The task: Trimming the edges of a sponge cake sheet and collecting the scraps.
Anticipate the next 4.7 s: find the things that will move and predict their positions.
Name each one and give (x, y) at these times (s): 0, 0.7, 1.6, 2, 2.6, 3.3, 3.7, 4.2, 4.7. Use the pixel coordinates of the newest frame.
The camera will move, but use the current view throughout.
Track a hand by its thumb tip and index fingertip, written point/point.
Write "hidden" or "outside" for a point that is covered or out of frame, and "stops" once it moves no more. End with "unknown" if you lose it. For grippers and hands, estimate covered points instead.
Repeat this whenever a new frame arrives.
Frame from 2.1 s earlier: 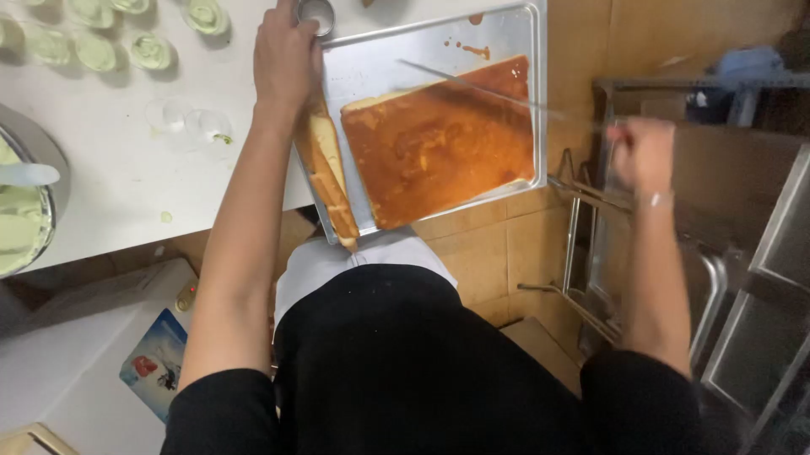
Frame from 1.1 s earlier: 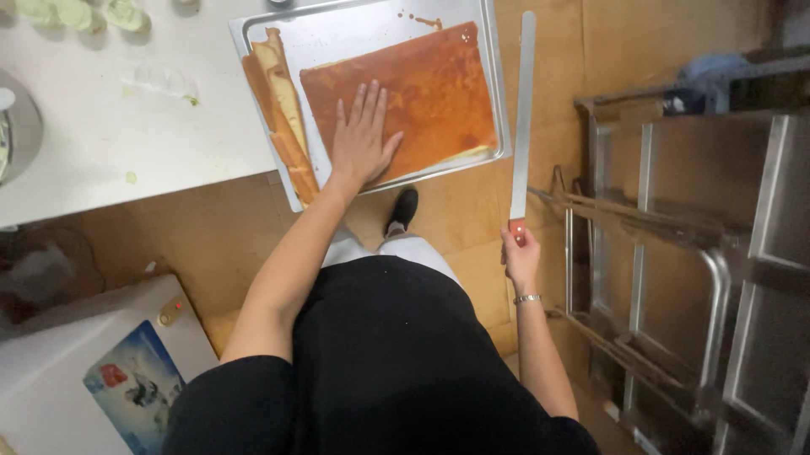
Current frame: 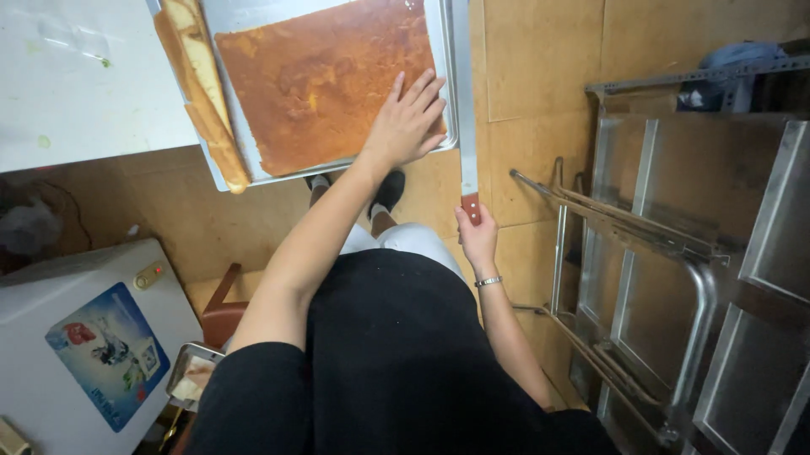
long serrated knife with wooden handle: (466, 107) (449, 112) (454, 109) (453, 102) stops
left hand: (441, 140)/(439, 101) (438, 142)/(429, 78) (438, 143)/(433, 85) (437, 136)/(437, 101) (439, 117)/(434, 77) (418, 10)/outside (419, 10)/outside (414, 5)/outside (427, 28)/outside

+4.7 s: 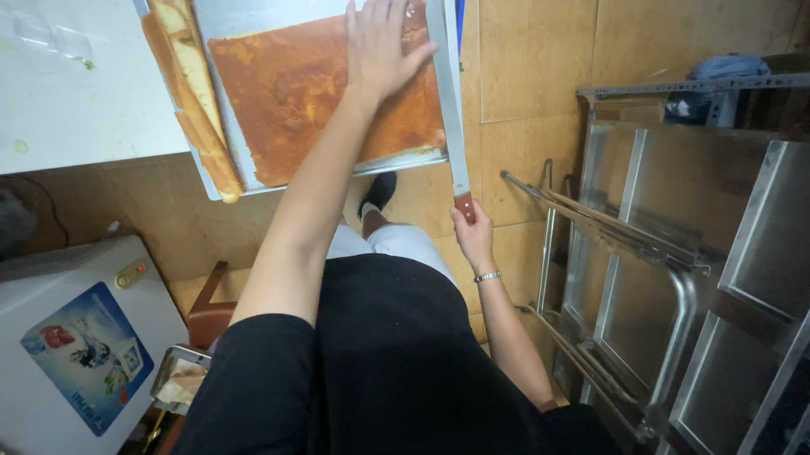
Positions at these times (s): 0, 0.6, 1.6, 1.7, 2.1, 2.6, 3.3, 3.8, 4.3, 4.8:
left hand: (427, 40)/(407, 1) (437, 64)/outside (423, 40)/outside (423, 39)/outside (413, 26)/outside (409, 21)/(407, 0) (429, 92)/(413, 43) (420, 55)/(410, 15) (416, 13)/(406, 8) (416, 14)/(407, 12)
right hand: (452, 209)/(455, 211) (454, 210)/(457, 210) (451, 223)/(455, 224) (452, 222)/(455, 223) (452, 223)/(455, 225) (453, 226)/(456, 229) (453, 221)/(456, 225) (452, 225)/(457, 230) (457, 223)/(461, 222) (458, 223)/(464, 222)

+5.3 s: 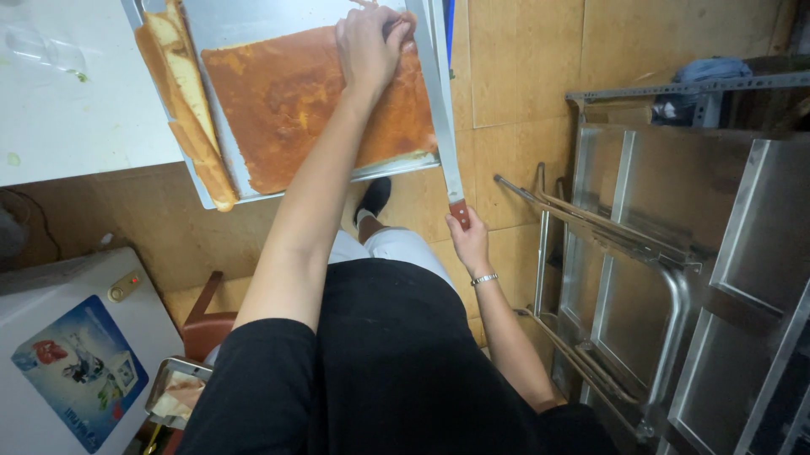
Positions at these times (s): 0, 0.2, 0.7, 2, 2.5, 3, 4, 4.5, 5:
long serrated knife with wooden handle: (440, 114) (441, 116) (443, 118) (490, 120) (468, 91) (471, 94) (461, 106) (443, 104) (441, 104)
rectangular sponge cake sheet: (321, 102) (322, 102) (323, 102) (326, 87) (338, 89) (313, 81) (291, 72) (271, 72) (271, 72)
left hand: (407, 23)/(399, 21) (408, 23)/(399, 21) (408, 26)/(394, 26) (341, 61)/(312, 9) (315, 56)/(296, 32) (306, 69)/(319, 52) (344, 140)/(312, 77) (312, 103)/(262, 53) (288, 87)/(227, 33)
right hand: (448, 215)/(454, 215) (448, 217)/(452, 218) (449, 220)/(453, 221) (471, 221)/(473, 222) (437, 199)/(439, 202) (421, 197)/(422, 204) (423, 207)/(423, 211) (423, 206)/(425, 211) (423, 189)/(424, 195)

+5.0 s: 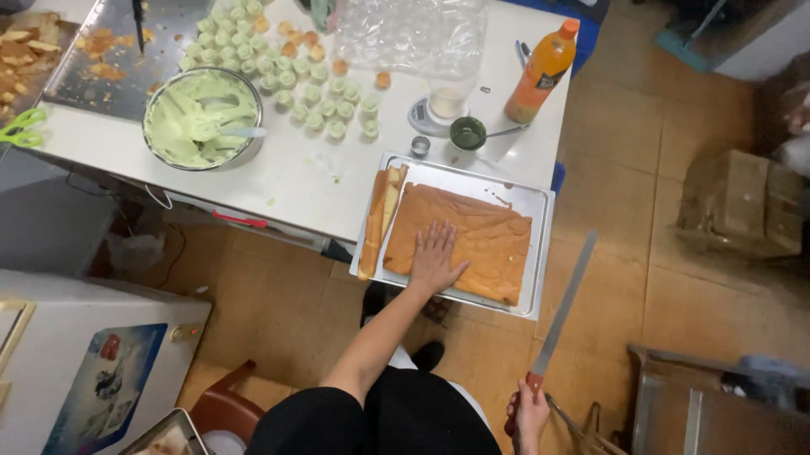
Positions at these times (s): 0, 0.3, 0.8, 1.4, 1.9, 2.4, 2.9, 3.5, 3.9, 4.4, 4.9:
long serrated knife with wooden handle: (559, 318) (571, 326) (564, 321) (563, 321) (561, 327) (539, 310) (529, 312) stops
left hand: (467, 262)/(452, 224) (469, 258)/(446, 220) (469, 258)/(446, 222) (469, 259)/(447, 222) (473, 267)/(452, 230) (514, 302)/(519, 266) (516, 303)/(524, 278) (520, 297)/(526, 268) stops
right hand: (523, 378)/(521, 384) (528, 385)/(525, 392) (524, 376)/(523, 378) (525, 378)/(523, 386) (523, 389)/(524, 395) (511, 393)/(510, 398) (506, 388)/(508, 393) stops

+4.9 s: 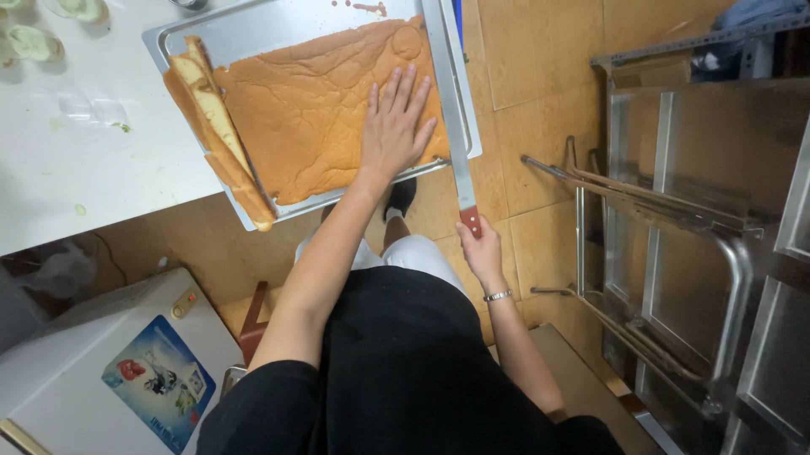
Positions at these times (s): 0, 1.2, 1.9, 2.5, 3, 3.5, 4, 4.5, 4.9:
long serrated knife with wooden handle: (453, 124) (449, 119) (449, 128) (440, 131) (436, 127) (428, 116) (418, 116) (410, 121) (419, 128)
left hand: (433, 120)/(425, 77) (433, 120)/(422, 75) (432, 118)/(417, 72) (419, 110)/(412, 69) (396, 77)/(383, 35) (390, 67)/(378, 26) (385, 65)/(374, 23) (378, 60)/(363, 19) (352, 95)/(332, 53)
right hand: (458, 223)/(461, 227) (454, 221)/(457, 223) (455, 229)/(458, 232) (450, 230)/(453, 232) (445, 227)/(449, 226) (438, 217)/(443, 220) (428, 217)/(431, 220) (423, 224)/(428, 219) (427, 230)/(432, 228)

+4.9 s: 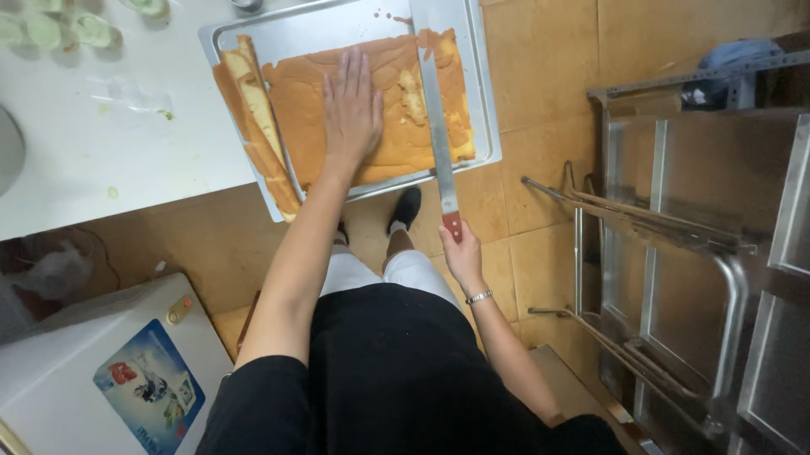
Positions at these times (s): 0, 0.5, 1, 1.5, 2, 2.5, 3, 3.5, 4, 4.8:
long serrated knife with wooden handle: (437, 129) (431, 120) (426, 127) (420, 141) (422, 138) (412, 127) (410, 143) (404, 141) (398, 129) (402, 131)
left hand: (378, 94)/(363, 54) (370, 104)/(352, 67) (368, 103)/(350, 66) (368, 102)/(350, 66) (367, 103)/(349, 65) (366, 103)/(348, 65) (367, 103)/(349, 65) (367, 103)/(349, 65) (359, 100)/(350, 68) (356, 98)/(349, 62)
right hand: (441, 226)/(446, 225) (432, 216)/(436, 222) (424, 223)/(426, 225) (423, 238)/(425, 238) (420, 233)/(424, 235) (412, 223)/(415, 225) (410, 239)/(414, 237) (403, 235)/(407, 237) stops

